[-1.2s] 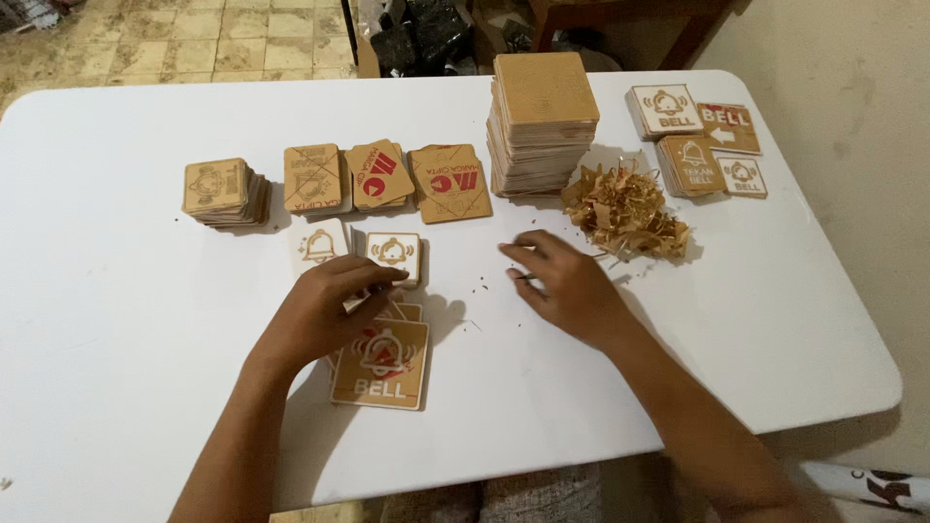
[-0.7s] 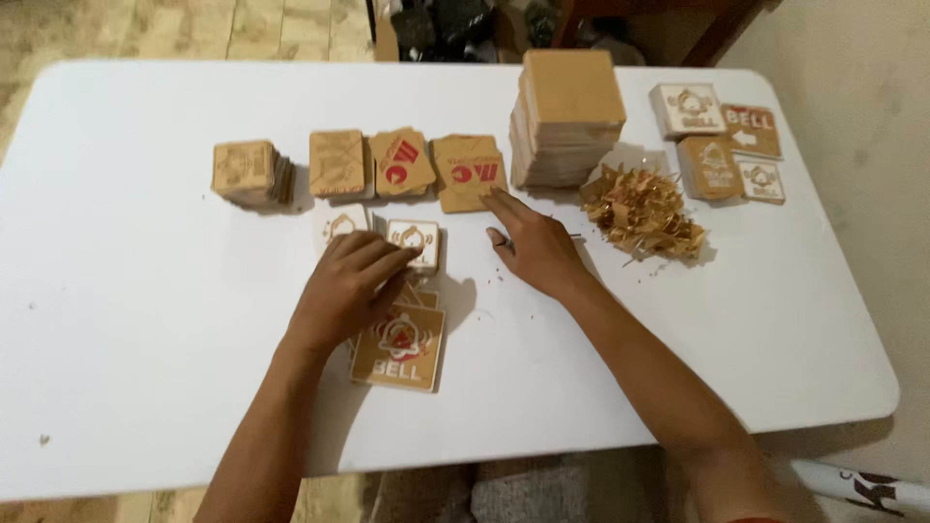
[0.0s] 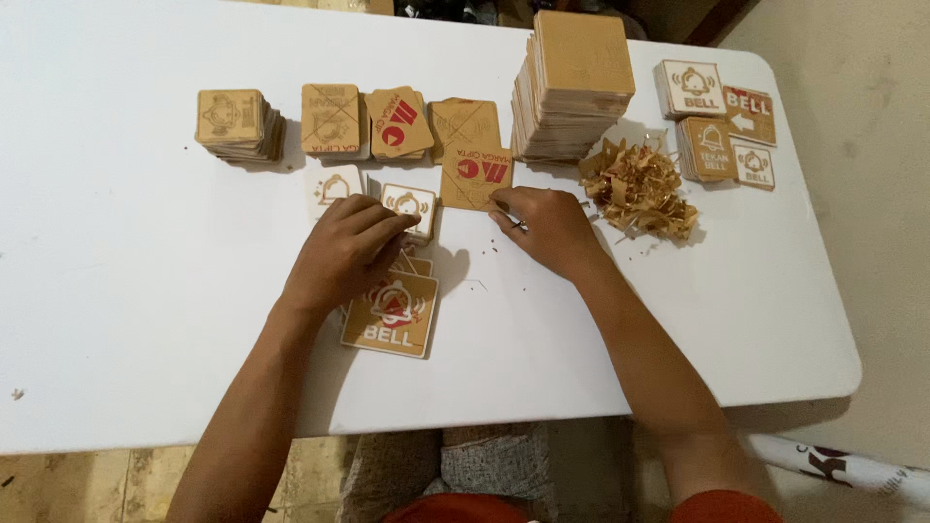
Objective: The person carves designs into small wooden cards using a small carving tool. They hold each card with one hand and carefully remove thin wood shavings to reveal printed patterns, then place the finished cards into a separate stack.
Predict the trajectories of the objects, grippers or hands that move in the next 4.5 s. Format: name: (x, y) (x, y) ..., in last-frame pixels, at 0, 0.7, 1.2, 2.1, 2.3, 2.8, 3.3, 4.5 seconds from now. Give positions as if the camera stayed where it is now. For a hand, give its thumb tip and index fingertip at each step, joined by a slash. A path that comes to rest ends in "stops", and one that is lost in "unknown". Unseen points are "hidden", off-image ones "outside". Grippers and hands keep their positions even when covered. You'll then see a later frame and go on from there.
brown square card with red logo: (477, 177) (478, 199) (485, 208) (456, 227) (431, 237) (412, 247) (402, 244) (410, 253)
small thin carving tool: (546, 221) (553, 218) (550, 219) (533, 229) (515, 247) (518, 243) (496, 253) (479, 261)
left hand: (404, 234)/(411, 224) (414, 241)/(425, 231) (401, 246)/(409, 222) (452, 256)/(440, 182) (432, 245)/(426, 187) (370, 226)/(403, 196) (312, 219)/(412, 182) (355, 245)/(442, 194)
right hand: (498, 212)/(493, 198) (491, 238)/(502, 192) (494, 243)/(502, 191) (508, 210)/(495, 201) (484, 241)/(481, 219) (492, 264)/(463, 217) (476, 268)/(452, 241) (473, 273)/(455, 266)

